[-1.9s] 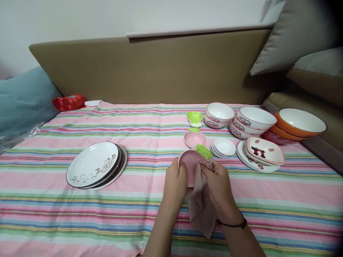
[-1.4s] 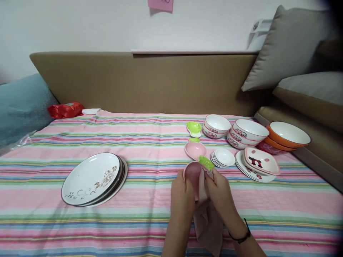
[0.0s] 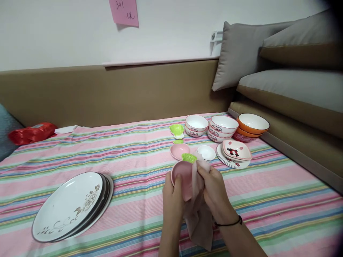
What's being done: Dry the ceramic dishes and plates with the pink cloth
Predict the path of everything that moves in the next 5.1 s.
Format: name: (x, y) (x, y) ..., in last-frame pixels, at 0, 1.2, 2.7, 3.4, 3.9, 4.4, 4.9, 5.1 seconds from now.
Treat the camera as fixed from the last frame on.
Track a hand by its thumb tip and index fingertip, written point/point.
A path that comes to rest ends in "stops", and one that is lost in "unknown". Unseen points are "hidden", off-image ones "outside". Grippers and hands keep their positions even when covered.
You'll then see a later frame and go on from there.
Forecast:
pink peach-shaped bowl with green leaf: (184, 179) (189, 188) (186, 191) (193, 193) (185, 185) (182, 183) (191, 191) (194, 207)
pink cloth: (199, 213) (202, 212) (201, 213) (204, 217) (201, 209) (199, 208) (202, 211) (202, 196)
left hand: (178, 173)/(181, 172) (181, 174)/(186, 178) (179, 177)/(186, 181) (183, 178)/(188, 182) (177, 172)/(183, 178) (177, 172)/(181, 172) (182, 173)/(163, 163) (174, 170)/(165, 162)
right hand: (194, 163)/(195, 162) (193, 172)/(190, 164) (189, 174)/(188, 169) (202, 171)/(191, 157) (209, 160)/(190, 166) (194, 167)/(191, 166) (195, 169)/(193, 166) (192, 178)/(186, 174)

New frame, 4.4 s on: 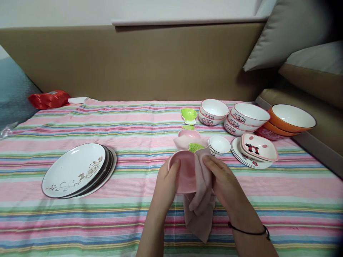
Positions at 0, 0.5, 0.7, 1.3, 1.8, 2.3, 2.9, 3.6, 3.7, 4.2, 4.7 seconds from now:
pink peach-shaped bowl with green leaf: (185, 171) (195, 182) (195, 200) (190, 191) (189, 191) (190, 191) stops
pink cloth: (201, 201) (203, 205) (207, 190) (204, 197) (201, 214) (206, 209) (206, 206) (206, 207) (206, 207) (206, 213) (206, 216)
left hand: (181, 159)/(185, 159) (186, 161)/(166, 147) (178, 156)/(169, 146) (189, 167)/(185, 174) (183, 169)/(181, 166) (184, 169)/(181, 171) (175, 162)/(174, 170) (180, 166)/(173, 173) (182, 167)/(176, 168) (184, 167)/(183, 175) (183, 169)/(184, 171)
right hand: (203, 157)/(199, 155) (203, 159)/(200, 155) (198, 168)/(192, 163) (195, 166)/(191, 163) (189, 175)/(191, 154) (200, 162)/(199, 156) (206, 163)/(202, 162) (212, 176)/(207, 176) (211, 176)/(205, 176) (199, 168)/(197, 166) (198, 170)/(194, 171)

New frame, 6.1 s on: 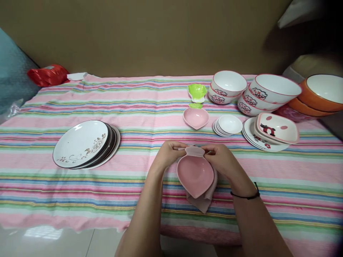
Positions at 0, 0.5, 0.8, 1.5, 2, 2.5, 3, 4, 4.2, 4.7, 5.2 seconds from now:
pink cloth: (207, 194) (207, 195) (207, 195) (207, 196) (207, 197) (206, 199) (207, 199) (208, 199) (208, 199) (204, 201) (202, 202)
left hand: (192, 152)/(193, 149) (191, 152)/(194, 150) (188, 151)/(194, 150) (194, 156)/(197, 151) (194, 159)/(190, 161) (189, 164)/(191, 161) (194, 153)/(190, 162) (187, 160)/(191, 155) (187, 160)/(192, 155) (191, 157)/(192, 152) (192, 154)/(192, 148)
right hand: (201, 155)/(191, 151) (201, 156)/(196, 153) (202, 155)/(198, 155) (195, 153)/(192, 151) (194, 154)/(192, 158) (197, 163)/(196, 167) (196, 163)/(196, 166) (200, 161)/(199, 163) (199, 160)/(197, 162) (198, 154)/(194, 152) (199, 152)/(195, 148)

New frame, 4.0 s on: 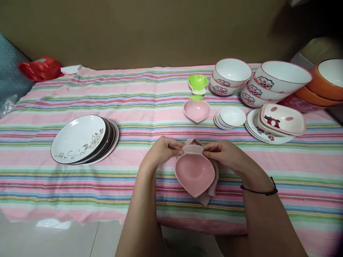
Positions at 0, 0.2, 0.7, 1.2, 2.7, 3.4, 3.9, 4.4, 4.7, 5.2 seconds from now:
pink peach-shaped bowl with green leaf: (195, 173) (195, 174) (198, 170) (200, 168) (203, 172) (195, 169) (194, 170) (195, 169) (194, 166) (192, 134)
pink cloth: (208, 193) (209, 193) (205, 195) (203, 195) (205, 198) (206, 195) (209, 196) (229, 155) (243, 161) (214, 166)
left hand: (187, 154)/(191, 149) (188, 154)/(192, 149) (192, 151)/(193, 145) (193, 148)/(193, 142) (204, 149)/(192, 152) (191, 142)/(185, 151) (188, 133)/(186, 131) (191, 147)/(183, 149) (188, 150)/(180, 151) (191, 144)/(186, 133)
right hand: (201, 155)/(200, 157) (200, 154)/(197, 156) (199, 147)/(195, 146) (200, 146)/(196, 142) (204, 151)/(214, 155) (205, 157)/(209, 150) (206, 150)/(208, 136) (253, 126)/(260, 150) (326, 118)/(291, 134) (232, 137)/(217, 151)

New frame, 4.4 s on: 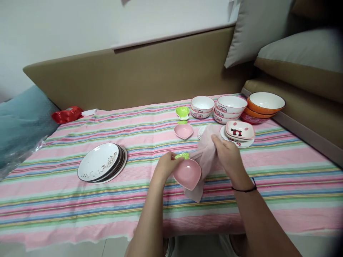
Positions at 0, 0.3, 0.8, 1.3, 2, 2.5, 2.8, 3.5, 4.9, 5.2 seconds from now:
pink peach-shaped bowl with green leaf: (187, 173) (186, 170) (180, 146) (180, 142) (177, 141) stops
pink cloth: (205, 157) (212, 159) (193, 163) (189, 152) (184, 167) (181, 167) (184, 164) (190, 151) (174, 165) (176, 163)
left hand: (182, 156)/(177, 159) (180, 159)/(174, 160) (179, 152)/(176, 146) (173, 143)/(170, 137) (169, 141)/(167, 135) (165, 142)/(164, 135) (167, 141)/(166, 136) (169, 143)/(168, 135) (161, 140)/(167, 136) (156, 141)/(165, 136)
right hand: (213, 136)/(221, 150) (237, 128)/(232, 138) (198, 143)/(195, 154) (184, 165)/(179, 158) (186, 150)/(181, 146) (178, 154)/(177, 157) (185, 146)/(185, 140) (177, 157)/(173, 150) (177, 159)/(169, 148) (183, 154)/(172, 151)

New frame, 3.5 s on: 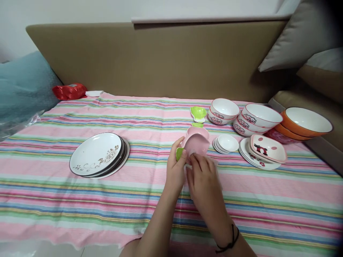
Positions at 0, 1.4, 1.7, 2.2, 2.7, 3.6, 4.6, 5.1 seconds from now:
pink peach-shaped bowl with green leaf: (196, 146) (195, 147) (193, 146) (174, 153) (180, 154) hidden (192, 164) (197, 168)
pink cloth: (209, 163) (187, 176) (191, 175) (186, 181) (181, 188) (188, 187) (192, 160) (203, 159)
left hand: (187, 149)/(185, 138) (177, 143)/(183, 138) (169, 142)/(180, 138) (162, 143)/(179, 140) (167, 143)/(182, 144) unknown
right hand: (192, 167)/(187, 157) (191, 170)/(182, 154) (201, 166)/(186, 158) (187, 172)/(178, 166) (184, 176)/(174, 162) (185, 170)/(176, 166) (196, 164)/(188, 160) (202, 161)/(195, 153)

